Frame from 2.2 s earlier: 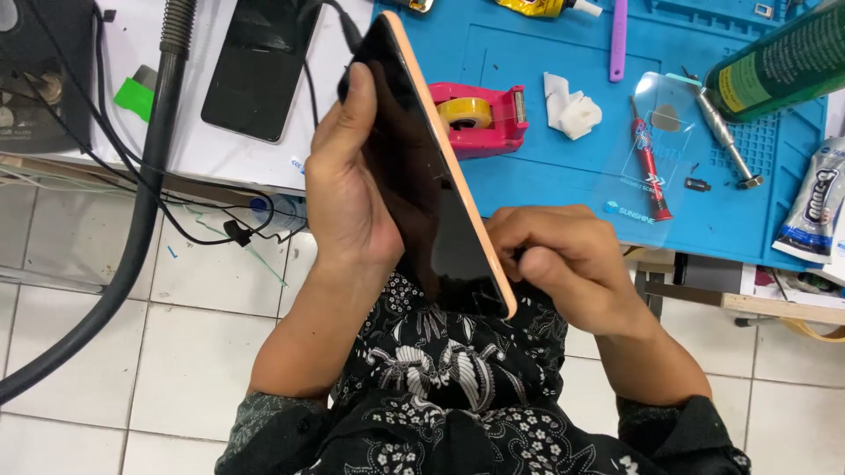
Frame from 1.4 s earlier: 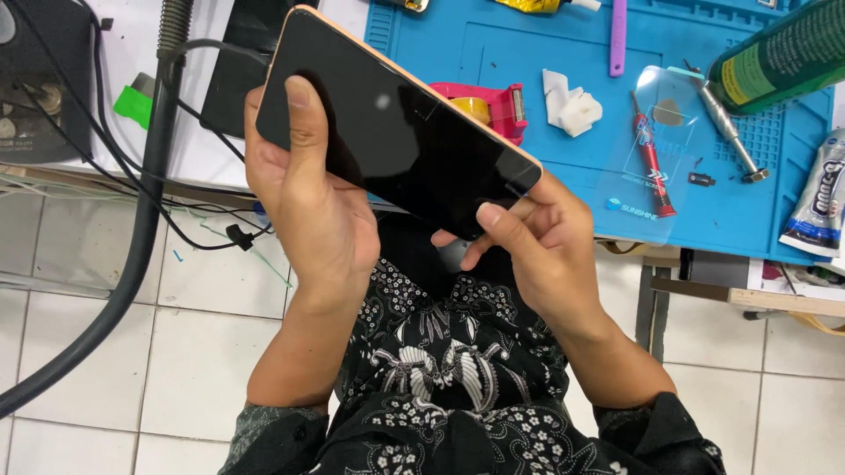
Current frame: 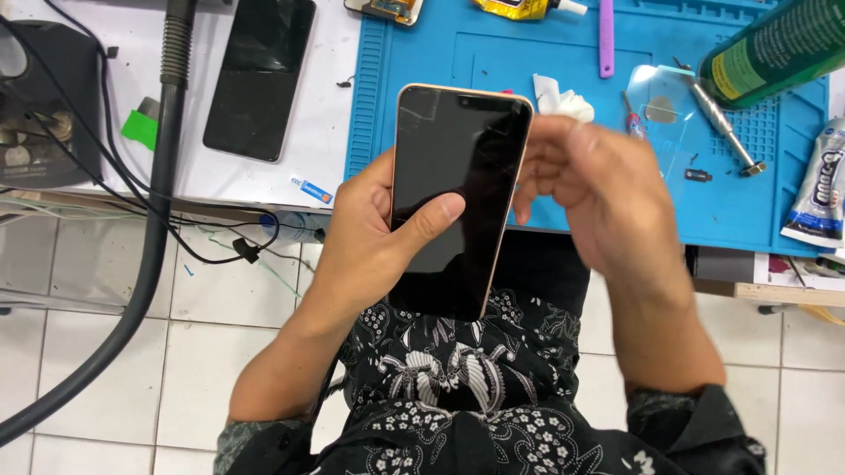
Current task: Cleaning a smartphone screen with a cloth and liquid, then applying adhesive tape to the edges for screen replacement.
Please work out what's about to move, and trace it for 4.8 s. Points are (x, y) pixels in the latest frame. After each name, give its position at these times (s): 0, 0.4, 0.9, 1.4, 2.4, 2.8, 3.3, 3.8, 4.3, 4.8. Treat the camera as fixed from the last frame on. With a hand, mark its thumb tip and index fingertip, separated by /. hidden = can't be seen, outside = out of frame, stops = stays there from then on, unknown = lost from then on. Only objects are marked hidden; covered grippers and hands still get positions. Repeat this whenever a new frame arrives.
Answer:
smartphone with peach frame and taped screen: (456, 201) (451, 197) (455, 223) (460, 231) (468, 252) (459, 246) (456, 240) (467, 249) (466, 244) (461, 237)
left hand: (456, 198)/(456, 150) (461, 195)/(444, 153) (465, 225)/(445, 181) (467, 233)/(452, 190) (477, 249)/(465, 222) (470, 245)/(459, 218) (472, 243)/(454, 215) (483, 251)/(465, 223) (481, 243)/(465, 213) (472, 235)/(456, 205)
right hand: (572, 139)/(505, 137) (516, 194)/(484, 179) (511, 151)/(530, 211) (513, 161)/(534, 217) (531, 166)/(501, 234) (521, 184)/(507, 242) (510, 196)/(501, 243) (529, 196)/(519, 252) (521, 188)/(512, 245) (512, 197)/(503, 236)

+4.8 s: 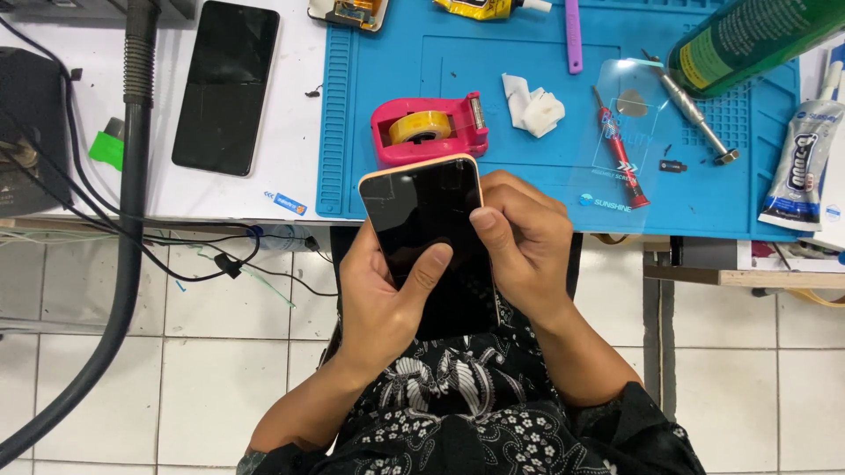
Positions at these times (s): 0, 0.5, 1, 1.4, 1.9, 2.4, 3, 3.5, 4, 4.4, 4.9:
smartphone with peach frame and taped screen: (433, 245) (433, 239) (438, 241) (419, 235) (412, 232) (406, 230) (423, 241) (420, 245) (422, 242) (411, 234) (409, 237)
left hand: (443, 242)/(427, 213) (444, 234)/(428, 207) (453, 235)/(437, 209) (429, 231)/(413, 204) (420, 236)/(403, 204) (413, 230)/(395, 201) (437, 242)/(419, 214) (434, 251)/(415, 223) (434, 249)/(415, 219) (420, 238)/(400, 209) (419, 241)/(399, 214)
right hand: (480, 202)/(476, 241) (482, 179)/(484, 238) (492, 182)/(493, 245) (465, 239)/(457, 226) (466, 263)/(453, 216) (463, 273)/(452, 211) (464, 230)/(466, 233) (466, 247)/(463, 237) (472, 247)/(465, 236) (462, 275)/(446, 217) (458, 276)/(444, 222)

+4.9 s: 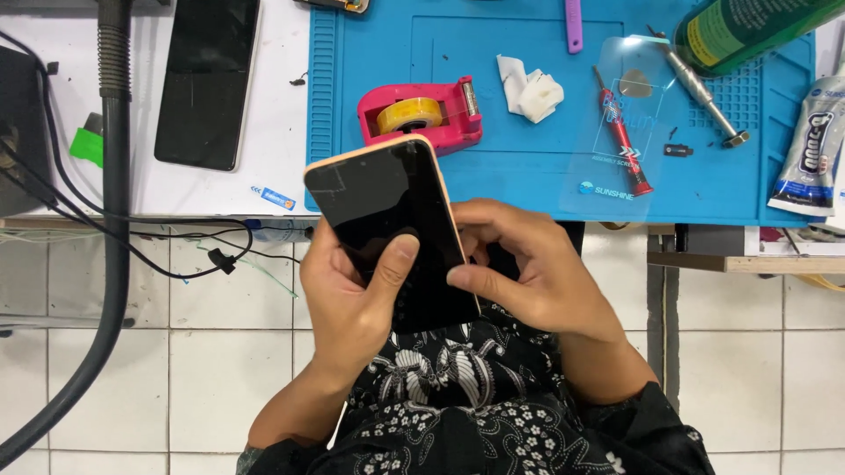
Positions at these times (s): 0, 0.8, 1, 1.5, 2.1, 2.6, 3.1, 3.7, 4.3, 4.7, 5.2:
smartphone with peach frame and taped screen: (395, 234) (369, 218) (411, 242) (407, 234) (388, 225) (409, 238) (398, 234) (409, 242) (393, 225) (394, 224) (423, 247)
left hand: (405, 238)/(384, 210) (381, 223)/(352, 190) (425, 248)/(400, 210) (419, 238)/(395, 203) (400, 228)/(370, 190) (424, 241)/(403, 214) (411, 237)/(387, 208) (420, 244)/(399, 211) (399, 223)/(382, 188) (408, 225)/(381, 189) (438, 252)/(411, 208)
right hand: (447, 273)/(431, 218) (452, 287)/(433, 207) (461, 228)/(484, 260) (458, 236)/(476, 260) (453, 252)/(440, 245) (459, 224)/(477, 269) (458, 247)/(448, 254) (542, 226)/(483, 235) (476, 256)/(469, 215) (463, 240)/(458, 233) (493, 210)/(504, 264)

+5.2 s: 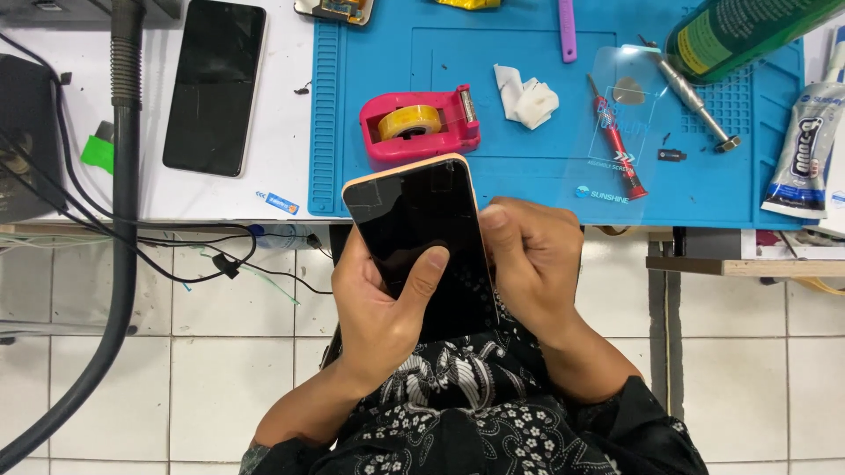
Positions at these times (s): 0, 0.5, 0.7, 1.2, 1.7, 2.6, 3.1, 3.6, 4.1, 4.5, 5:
smartphone with peach frame and taped screen: (425, 247) (428, 247) (429, 248) (433, 252) (433, 251) (448, 262) stops
left hand: (439, 251)/(413, 209) (443, 250)/(418, 210) (445, 249)/(417, 203) (449, 253)/(425, 210) (448, 247)/(432, 222) (463, 260)/(448, 237) (465, 257)/(453, 234) (462, 258)/(450, 233) stops
right hand: (492, 210)/(503, 263) (479, 218)/(474, 215) (481, 203)/(490, 235) (480, 210)/(486, 237) (476, 209)/(478, 238) (459, 216)/(504, 242) (459, 213)/(495, 237) (458, 212)/(492, 239) (462, 222)/(494, 241) (467, 221)/(492, 241) (454, 209)/(483, 234)

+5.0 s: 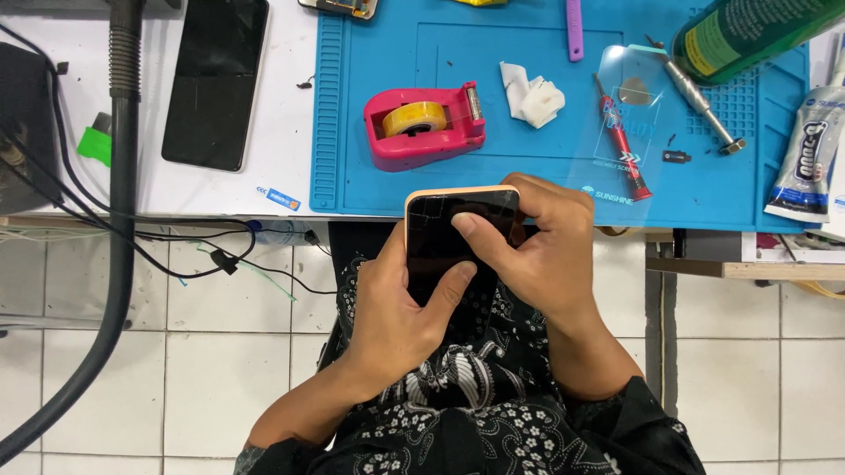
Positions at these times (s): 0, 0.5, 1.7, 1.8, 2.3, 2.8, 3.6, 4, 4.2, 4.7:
smartphone with peach frame and taped screen: (456, 261) (455, 262) (426, 261) (421, 264) (429, 261) (444, 273) (444, 276) (452, 279) (434, 263) (451, 274)
left hand: (462, 257)/(451, 228) (463, 254)/(453, 227) (432, 248)/(427, 200) (427, 251)/(421, 202) (441, 262)/(422, 215) (462, 280)/(438, 237) (464, 279)/(437, 236) (471, 282)/(450, 240) (452, 267)/(427, 225) (469, 274)/(448, 233)
right hand: (458, 207)/(487, 232) (479, 220)/(486, 226) (471, 229)/(466, 209) (555, 173)/(536, 152) (483, 232)/(473, 236) (509, 203)/(533, 254) (512, 197)/(524, 254) (523, 205)/(476, 242) (497, 225)/(469, 221) (530, 205)/(495, 246)

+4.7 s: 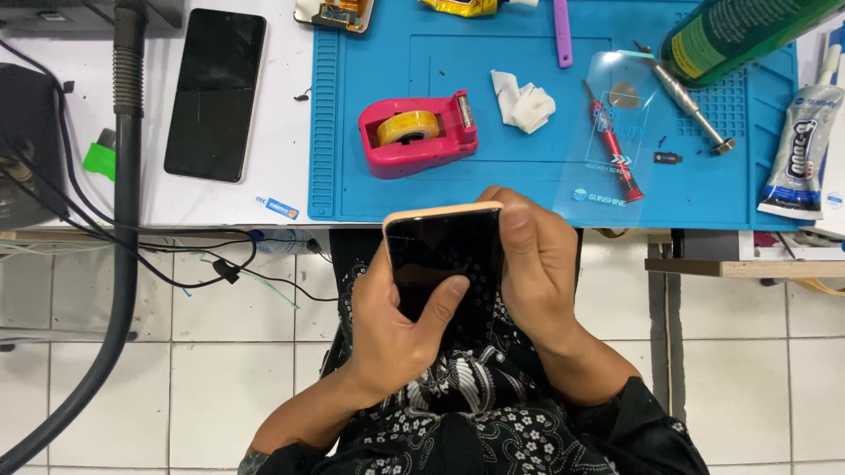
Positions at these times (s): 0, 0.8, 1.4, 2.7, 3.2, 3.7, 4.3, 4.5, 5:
smartphone with peach frame and taped screen: (442, 277) (442, 272) (457, 286) (443, 272) (455, 281) (462, 286) (449, 276) (433, 266) (435, 271)
left hand: (461, 277)/(440, 237) (459, 272)/(438, 232) (476, 285)/(458, 249) (458, 274)/(437, 234) (472, 283)/(451, 239) (477, 284)/(461, 242) (464, 275)/(447, 232) (444, 261)/(432, 243) (450, 273)/(430, 234)
right hand: (516, 208)/(485, 248) (511, 218)/(472, 230) (528, 194)/(497, 231) (498, 240)/(484, 209) (516, 219)/(510, 236) (523, 209)/(532, 251) (511, 211)/(527, 258) (484, 244)/(473, 243) (485, 231)/(495, 268)

